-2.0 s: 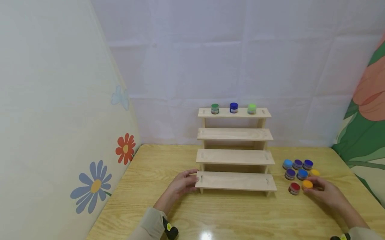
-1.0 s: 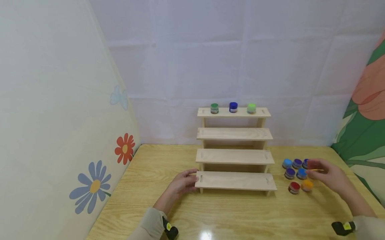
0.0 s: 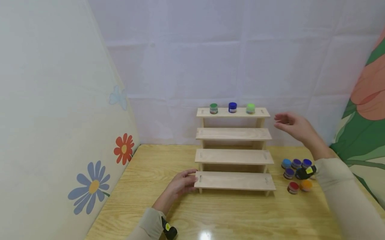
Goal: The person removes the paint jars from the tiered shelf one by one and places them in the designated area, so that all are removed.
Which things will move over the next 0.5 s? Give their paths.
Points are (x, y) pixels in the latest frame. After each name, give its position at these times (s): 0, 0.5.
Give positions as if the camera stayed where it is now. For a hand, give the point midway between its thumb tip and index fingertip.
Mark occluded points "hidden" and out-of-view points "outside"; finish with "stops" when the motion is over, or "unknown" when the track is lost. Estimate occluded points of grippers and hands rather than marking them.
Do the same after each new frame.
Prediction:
right hand: (260, 120) (249, 110)

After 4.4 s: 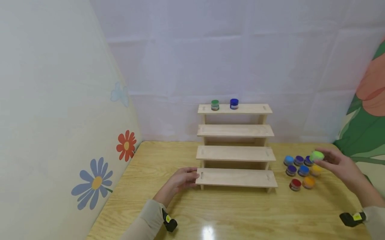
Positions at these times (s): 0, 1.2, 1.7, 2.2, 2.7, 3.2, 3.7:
light green paint jar: (316, 157) (324, 183) (321, 183) (321, 184) (321, 184) (321, 184) hidden
right hand: (299, 154) (307, 180) (305, 180) (308, 168) (295, 136) (272, 115) (247, 103)

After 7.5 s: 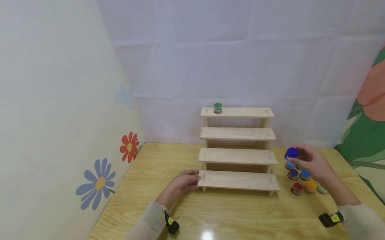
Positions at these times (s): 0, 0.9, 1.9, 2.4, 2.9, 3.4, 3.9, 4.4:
dark blue paint jar: (291, 155) (305, 182) (304, 201) (302, 201) stops
right hand: (275, 152) (288, 179) (286, 196) (284, 198) (285, 189) (274, 161) (255, 134) (238, 119)

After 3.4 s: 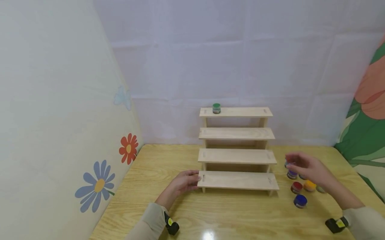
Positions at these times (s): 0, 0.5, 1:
right hand: (273, 160) (254, 134) (236, 119)

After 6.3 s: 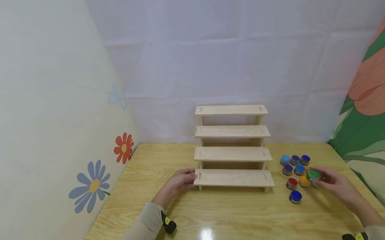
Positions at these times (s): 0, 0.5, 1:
dark green paint jar: (313, 176) (313, 187) (310, 193)
right hand: (295, 172) (295, 184) (294, 189)

